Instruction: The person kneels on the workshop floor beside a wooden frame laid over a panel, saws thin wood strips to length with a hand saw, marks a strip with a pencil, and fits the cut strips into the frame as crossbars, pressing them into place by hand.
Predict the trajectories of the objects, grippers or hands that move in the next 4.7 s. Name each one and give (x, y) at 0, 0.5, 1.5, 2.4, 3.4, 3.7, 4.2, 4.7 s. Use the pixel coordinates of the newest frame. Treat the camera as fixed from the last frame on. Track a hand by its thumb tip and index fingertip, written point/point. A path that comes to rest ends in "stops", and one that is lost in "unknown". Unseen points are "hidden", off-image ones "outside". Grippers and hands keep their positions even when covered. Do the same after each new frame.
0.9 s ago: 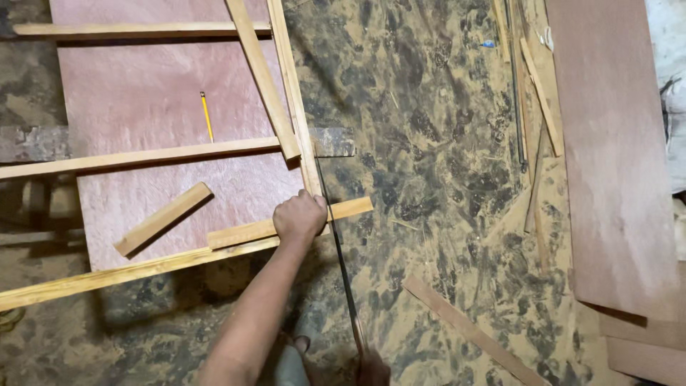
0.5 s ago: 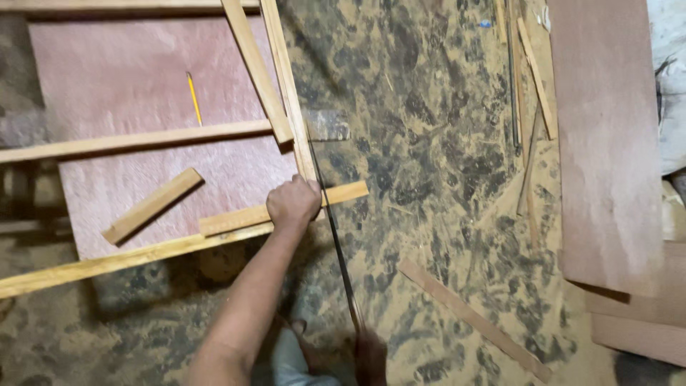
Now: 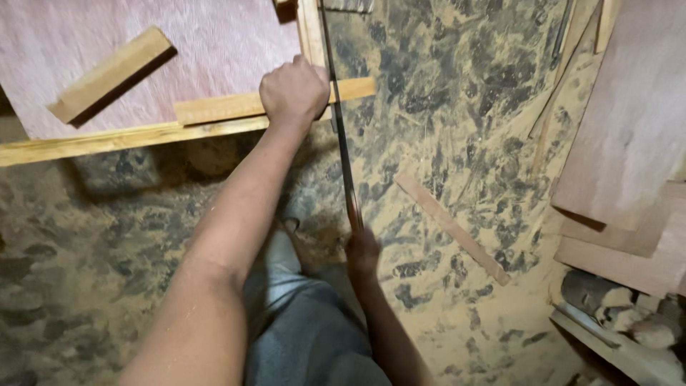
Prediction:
hand saw with orange handle: (345, 155) (361, 187) (382, 174) (384, 167) (440, 109) (474, 107) outside outside
short wood strip: (255, 104) (254, 99) (211, 24) outside outside stops
left hand: (312, 66)/(302, 78) (318, 58)/(302, 61) (199, 42)/(196, 26) outside outside (226, 55)/(200, 18) outside outside
right hand: (354, 223)/(352, 226) (381, 246)/(372, 261) (398, 199)/(373, 215) (396, 203)/(368, 217) (454, 149)/(434, 166) (488, 140)/(472, 157) (525, 59)/(503, 75) outside

